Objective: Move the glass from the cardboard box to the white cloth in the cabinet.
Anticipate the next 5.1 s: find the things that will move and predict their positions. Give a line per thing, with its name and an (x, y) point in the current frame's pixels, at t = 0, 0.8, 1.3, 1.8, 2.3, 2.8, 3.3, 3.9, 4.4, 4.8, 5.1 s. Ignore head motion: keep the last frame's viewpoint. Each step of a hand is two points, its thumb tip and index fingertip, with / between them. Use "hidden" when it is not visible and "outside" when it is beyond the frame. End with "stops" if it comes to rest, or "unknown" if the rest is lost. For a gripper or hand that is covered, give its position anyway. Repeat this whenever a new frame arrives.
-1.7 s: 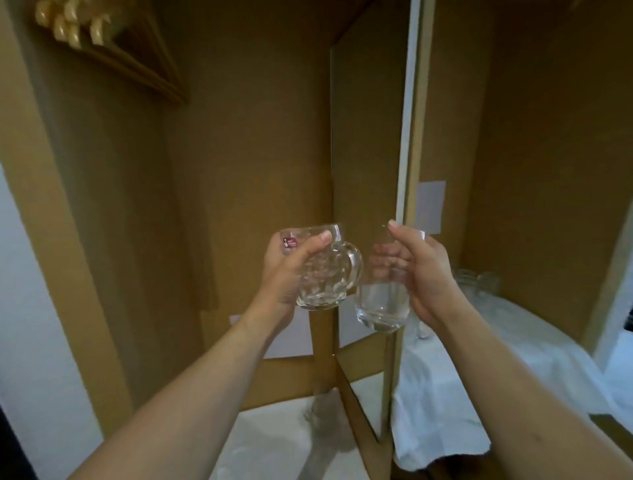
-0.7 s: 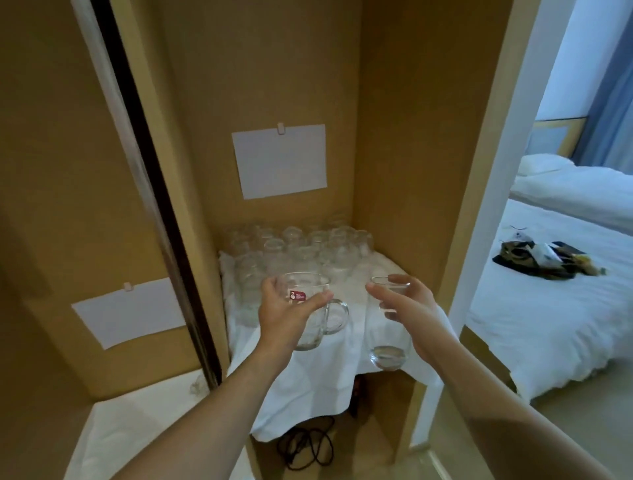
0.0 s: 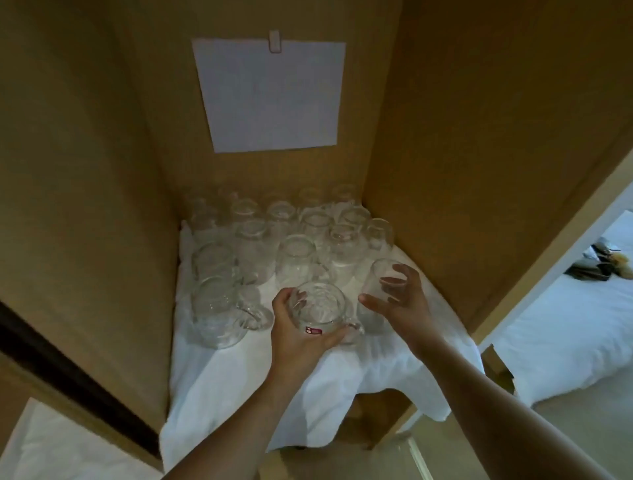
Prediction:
glass mug with red sticker: (319, 310) (320, 324) (315, 318) (301, 313) (281, 309) (280, 298) stops
tall clear glass: (382, 295) (370, 295) (369, 297) (348, 282) (328, 288) (328, 281) (328, 281) (328, 281) hidden hidden hidden
left hand: (354, 332)/(300, 287) (344, 338)/(290, 321) (341, 312)/(293, 298) (309, 316)/(299, 269) (294, 299)/(275, 258) (310, 300)/(280, 255) (300, 386)/(249, 344) outside outside outside outside
right hand: (358, 300)/(389, 265) (369, 338)/(383, 299) (375, 342)/(382, 298) (361, 308)/(347, 251) (336, 303)/(310, 248) (346, 311)/(331, 245) (328, 397)/(309, 323) outside outside outside (14, 444)/(57, 394)

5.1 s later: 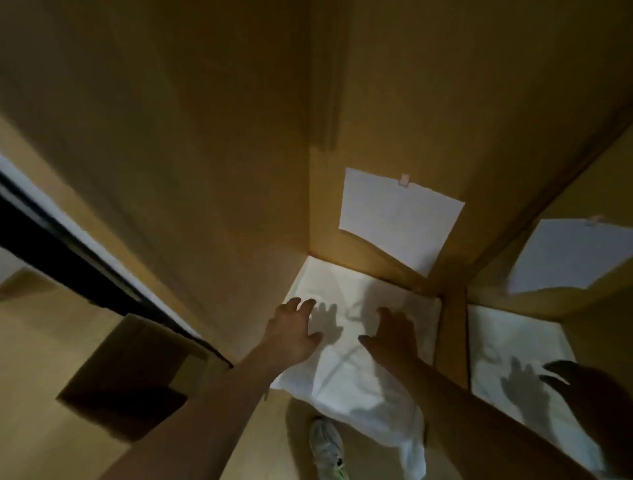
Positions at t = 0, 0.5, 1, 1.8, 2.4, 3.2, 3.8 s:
dimpled glass mug: (407, 314) (407, 314) (411, 334) (342, 307) (321, 206) (622, 452) outside
tall clear glass: (421, 297) (421, 297) (425, 293) (401, 286) (416, 240) hidden hidden
left hand: (324, 334)/(311, 300) (375, 304)/(370, 282) (391, 325)/(399, 307) (335, 304)/(325, 313) (313, 231)/(305, 213) unknown
right hand: (357, 333)/(381, 308) (398, 295)/(425, 297) (412, 294)/(432, 294) (380, 285)/(407, 283) (398, 237)/(458, 214) unknown

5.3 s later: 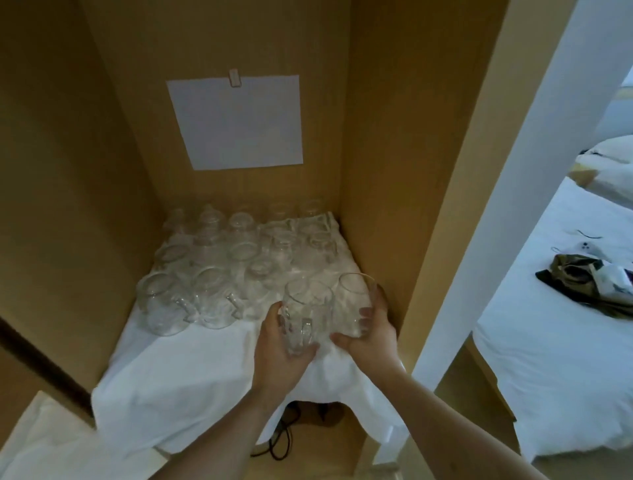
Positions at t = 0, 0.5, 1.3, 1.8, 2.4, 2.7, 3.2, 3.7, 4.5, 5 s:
dimpled glass mug: (307, 313) (299, 317) (315, 303) (312, 306) (314, 307) (315, 301) stops
tall clear glass: (355, 304) (360, 301) (354, 288) (339, 294) (340, 293) (341, 289) (343, 281) (345, 273) (345, 273) hidden
left hand: (323, 344)/(291, 302) (315, 347)/(288, 307) (296, 300)/(323, 270) (297, 288)/(318, 265) (300, 289)/(316, 272) (312, 303)/(312, 263) (262, 318)/(243, 278) (211, 334)/(193, 294) (169, 250)/(164, 234) (179, 203)/(172, 202)
right hand: (331, 333)/(374, 283) (342, 337)/(388, 279) (348, 305)/(353, 273) (329, 293)/(334, 255) (329, 290)/(333, 248) (335, 283)/(330, 236) (306, 321)/(302, 270) (263, 331)/(264, 284) (190, 260)/(202, 226) (192, 201)/(204, 182)

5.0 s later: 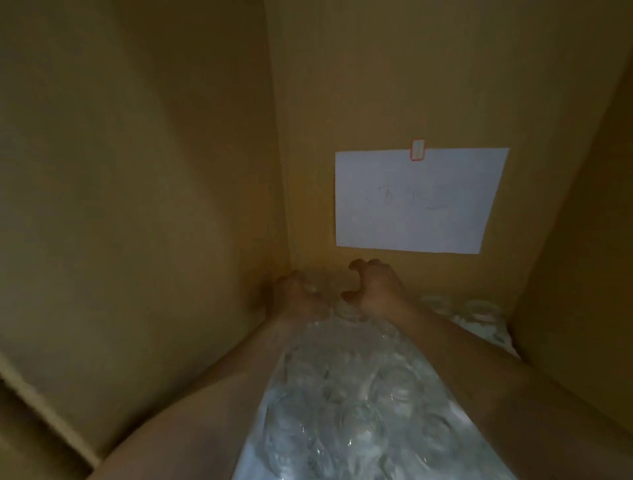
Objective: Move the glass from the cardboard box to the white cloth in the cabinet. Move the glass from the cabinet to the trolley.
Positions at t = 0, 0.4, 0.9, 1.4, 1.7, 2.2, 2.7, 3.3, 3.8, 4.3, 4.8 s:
tall curved clear glass: (312, 287) (311, 286) (319, 269) (346, 251) (420, 348) hidden hidden hidden hidden hidden hidden
tall curved clear glass: (345, 285) (338, 283) (356, 266) (482, 297) outside hidden hidden hidden hidden hidden hidden
left hand: (324, 293)/(314, 287) (324, 286)/(312, 279) (330, 273)/(319, 252) (378, 286)/(312, 238) (470, 456)/(374, 348) unknown
right hand: (341, 295)/(353, 267) (325, 292)/(339, 278) (348, 276)/(364, 251) (453, 335)/(548, 299) unknown

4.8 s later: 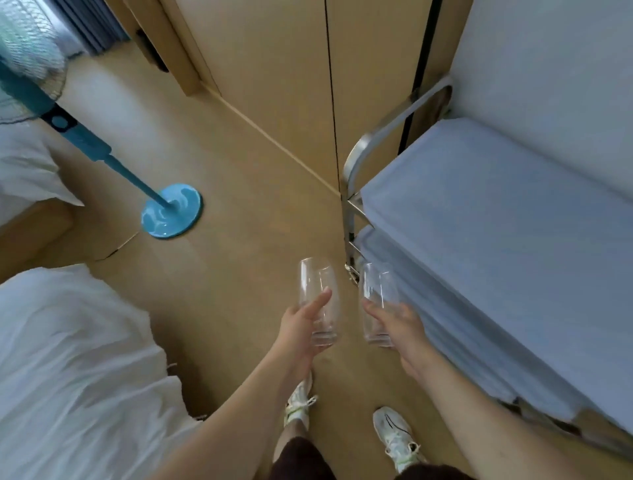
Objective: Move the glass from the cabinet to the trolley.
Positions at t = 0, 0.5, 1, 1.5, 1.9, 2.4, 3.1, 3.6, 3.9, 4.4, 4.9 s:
tall curved clear glass: (318, 302) (358, 263) (397, 224) (418, 204) (429, 186) (433, 183) hidden hidden hidden hidden hidden
tall curved clear glass: (380, 304) (400, 280) (436, 242) (453, 215) (462, 196) (464, 193) hidden hidden hidden hidden hidden
left hand: (335, 292)/(322, 308) (371, 262)/(353, 275) (405, 224)/(401, 220) (425, 216)/(414, 196) (434, 202)/(423, 186) (427, 201)/(419, 181) (404, 240)/(403, 224) (374, 287)/(375, 264) (474, 293)/(488, 258) unknown
right hand: (361, 295)/(376, 294) (386, 274)/(398, 280) (418, 242)/(443, 237) (432, 220)/(461, 210) (441, 206)/(471, 199) (442, 207)/(472, 198) (420, 249)/(435, 245) (383, 297)/(410, 292) (475, 320)/(534, 322) unknown

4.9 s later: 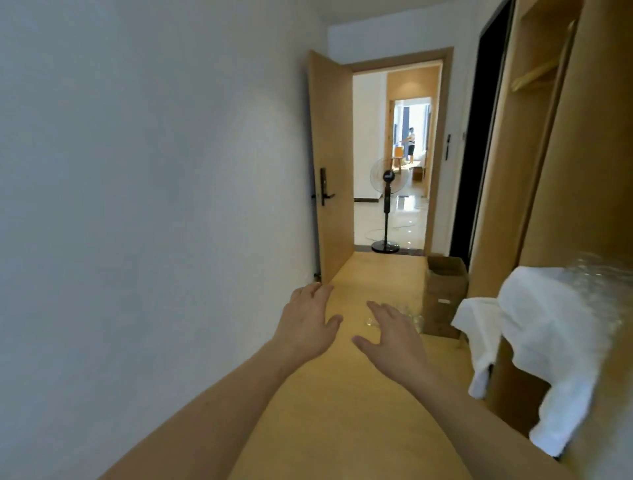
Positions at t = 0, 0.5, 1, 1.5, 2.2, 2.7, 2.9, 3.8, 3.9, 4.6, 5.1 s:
textured glass mug: hidden hidden hidden hidden hidden outside outside outside outside (618, 163) (557, 174)
textured glass mug: hidden hidden hidden hidden hidden outside outside outside outside (619, 169) (533, 186)
left hand: (340, 312)/(328, 282) (417, 258)/(416, 240) (488, 244)/(490, 230) (556, 230)/(563, 216) outside outside outside outside outside (628, 166)/outside (571, 173)/(606, 186)
right hand: (352, 333)/(369, 298) (422, 271)/(442, 255) (492, 256)/(517, 246) (557, 233)/(582, 227) outside outside outside outside outside (622, 169)/outside (523, 181)/(571, 193)

